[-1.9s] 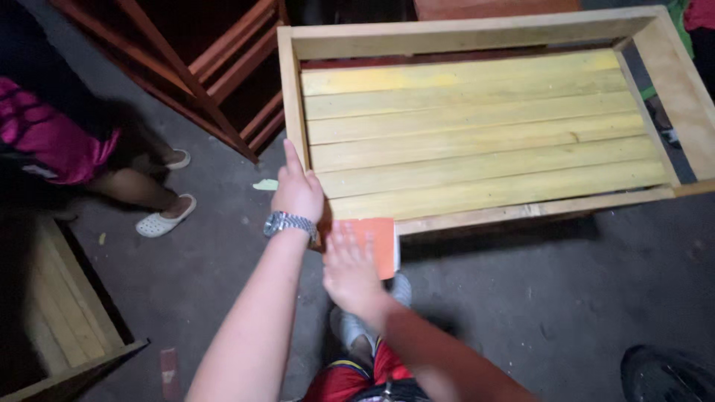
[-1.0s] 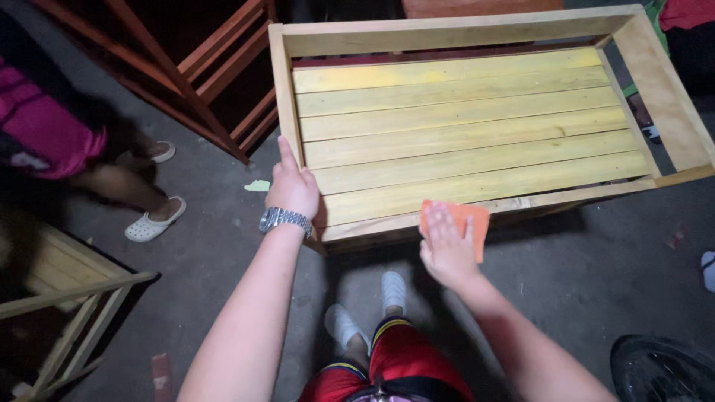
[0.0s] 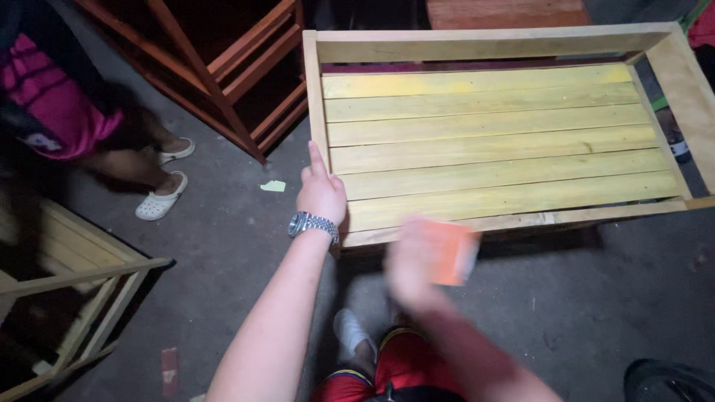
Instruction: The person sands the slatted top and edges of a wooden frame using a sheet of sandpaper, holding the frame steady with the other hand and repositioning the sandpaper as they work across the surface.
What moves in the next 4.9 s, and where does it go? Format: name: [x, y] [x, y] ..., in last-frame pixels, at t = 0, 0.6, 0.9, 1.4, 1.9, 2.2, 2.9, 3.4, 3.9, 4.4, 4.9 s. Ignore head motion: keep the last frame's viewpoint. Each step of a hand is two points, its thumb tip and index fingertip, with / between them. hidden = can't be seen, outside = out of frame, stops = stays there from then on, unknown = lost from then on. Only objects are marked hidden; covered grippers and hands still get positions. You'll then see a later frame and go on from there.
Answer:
orange sandpaper sheet: [440, 250] [392, 254] [505, 232] [480, 243] [542, 233] [614, 223] [581, 228] [426, 232] [390, 248] [349, 268] [364, 249]
left hand: [333, 177]/[306, 142] [316, 263]/[317, 246] [395, 284]/[386, 248] [441, 273]/[428, 229] [454, 277]/[447, 227] [442, 275]/[432, 226] [392, 284]/[375, 239] [378, 279]/[360, 247] [412, 269]/[375, 247] [374, 275]/[351, 271] [382, 233]/[356, 236]
right hand: [399, 254]/[405, 218] [368, 261]/[367, 231] [474, 243]/[471, 212] [462, 262]/[461, 230] [515, 237]/[520, 206] [575, 227]/[580, 195] [548, 241]/[547, 205] [417, 259]/[400, 229] [449, 250]/[417, 231] [406, 203]/[383, 183] [415, 211]/[386, 185]

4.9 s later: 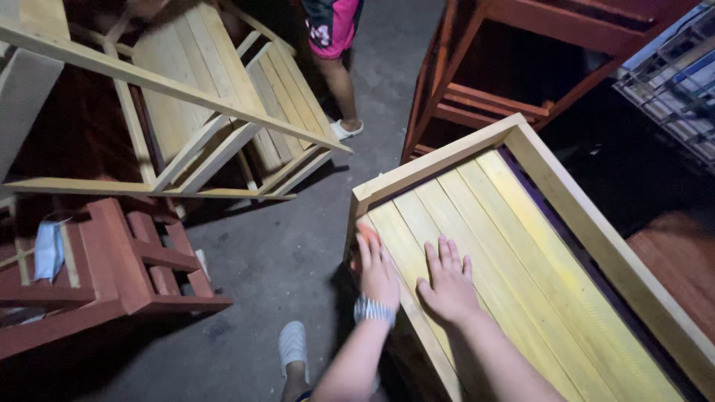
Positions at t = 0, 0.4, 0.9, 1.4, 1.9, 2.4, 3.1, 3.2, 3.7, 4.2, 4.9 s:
orange sandpaper sheet: [365, 245] [372, 253] [360, 253] [355, 257] [358, 270] [349, 275] [364, 230] [365, 238] [375, 250] [363, 231] [370, 250]
left hand: [385, 253]/[373, 233] [389, 264]/[378, 240] [389, 264]/[378, 234] [384, 268]/[377, 238] [382, 278]/[379, 247] [353, 273]/[346, 244] [377, 228]/[351, 221] [382, 238]/[355, 226] [390, 244]/[355, 229] [378, 232]/[358, 225] [382, 243]/[354, 228]

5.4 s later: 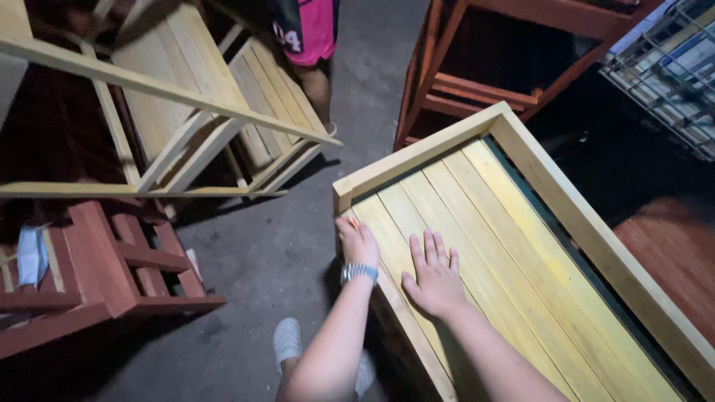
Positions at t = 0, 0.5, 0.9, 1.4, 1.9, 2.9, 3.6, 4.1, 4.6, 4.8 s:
orange sandpaper sheet: [353, 226] [358, 232] [356, 227] [381, 288] [395, 272] [407, 292] [409, 269] [420, 272] [428, 256] [431, 251]
left hand: [365, 228]/[344, 220] [371, 231]/[336, 220] [373, 231]/[337, 217] [365, 257]/[377, 253] [337, 216]/[337, 186] [347, 212]/[339, 203] [362, 226]/[337, 210] [358, 226]/[343, 216] [359, 223]/[322, 213] [363, 224]/[324, 211]
right hand: [404, 276]/[416, 236] [405, 274]/[417, 235] [404, 276]/[415, 236] [401, 278]/[401, 248] [390, 271]/[393, 244] [382, 308]/[387, 260] [375, 280]/[384, 242] [389, 287]/[388, 250] [396, 267]/[398, 236] [400, 261]/[405, 227]

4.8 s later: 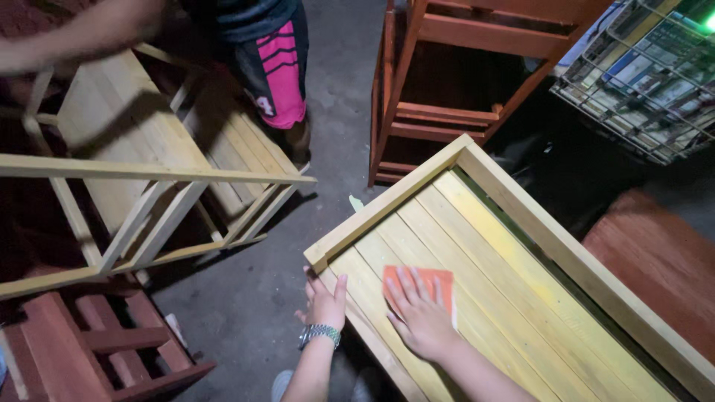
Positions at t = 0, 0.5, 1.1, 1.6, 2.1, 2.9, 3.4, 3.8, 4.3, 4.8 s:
orange sandpaper sheet: [419, 297] [435, 312] [426, 308] [400, 287] [371, 275] [421, 317] [455, 306] [421, 252] [407, 237] [449, 260]
left hand: [345, 275]/[304, 266] [354, 295]/[339, 290] [332, 305]/[322, 279] [341, 277]/[336, 277] [296, 287]/[291, 289] [334, 297]/[322, 271] [377, 290]/[362, 255] [379, 287]/[362, 250] [381, 289]/[365, 247] [394, 279]/[375, 236]
right hand: [389, 312]/[388, 275] [404, 325]/[400, 287] [394, 322]/[392, 285] [374, 308]/[371, 273] [348, 301]/[344, 267] [389, 334]/[385, 295] [420, 316]/[418, 281] [396, 268]/[398, 238] [378, 250]/[382, 225] [415, 268]/[424, 238]

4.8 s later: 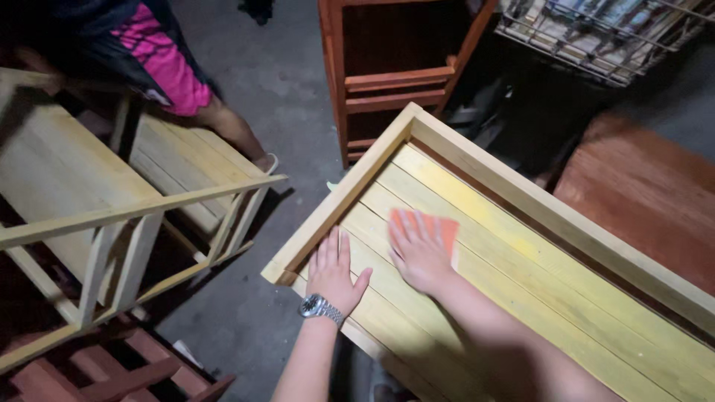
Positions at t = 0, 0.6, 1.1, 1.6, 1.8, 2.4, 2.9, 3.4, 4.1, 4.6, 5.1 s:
orange sandpaper sheet: [423, 238] [411, 225] [460, 240] [477, 243] [428, 209] [459, 213] [493, 228] [465, 217] [474, 257] [454, 269] [406, 227]
left hand: [370, 272]/[342, 233] [378, 268]/[357, 226] [377, 268]/[356, 226] [390, 266]/[364, 224] [394, 266]/[372, 224] [396, 267]/[375, 222] [394, 267]/[374, 222] [395, 267]/[374, 223] [393, 267]/[371, 222] [390, 264]/[357, 220] [370, 265]/[352, 233]
right hand: [391, 254]/[394, 221] [381, 240]/[381, 209] [425, 241]/[430, 211] [440, 245]/[443, 215] [395, 216]/[403, 187] [422, 213]/[433, 183] [454, 223]/[466, 198] [430, 224]/[437, 195] [434, 261]/[440, 228] [422, 282]/[417, 250] [378, 245]/[380, 213]

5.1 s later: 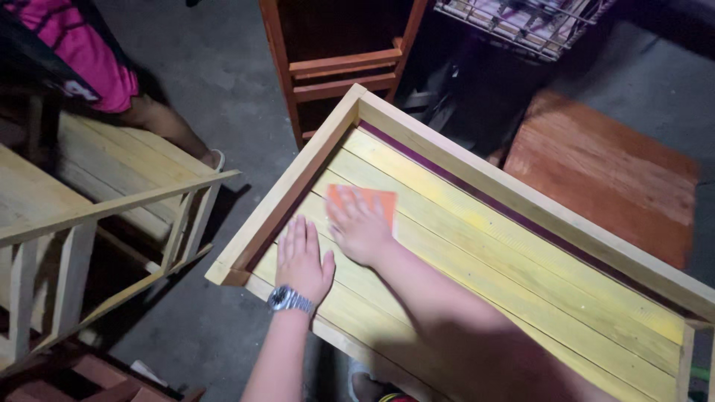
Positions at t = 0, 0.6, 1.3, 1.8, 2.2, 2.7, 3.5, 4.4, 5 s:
orange sandpaper sheet: [362, 212] [361, 210] [357, 250] [320, 249] [380, 327] [407, 356] outside [405, 343] [404, 323]
left hand: [329, 254]/[308, 223] [324, 274]/[300, 239] [308, 278]/[290, 247] [292, 300]/[280, 268] [279, 303]/[274, 272] [286, 323]/[286, 285] [299, 320]/[297, 283] [347, 339]/[353, 298] [344, 339]/[352, 298]
right hand: [335, 233]/[336, 201] [331, 225]/[334, 192] [332, 275]/[326, 242] [293, 273]/[287, 239] [340, 345]/[334, 303] [370, 354]/[380, 318] [474, 394]/[503, 374] [383, 339]/[403, 310] [386, 329]/[398, 300]

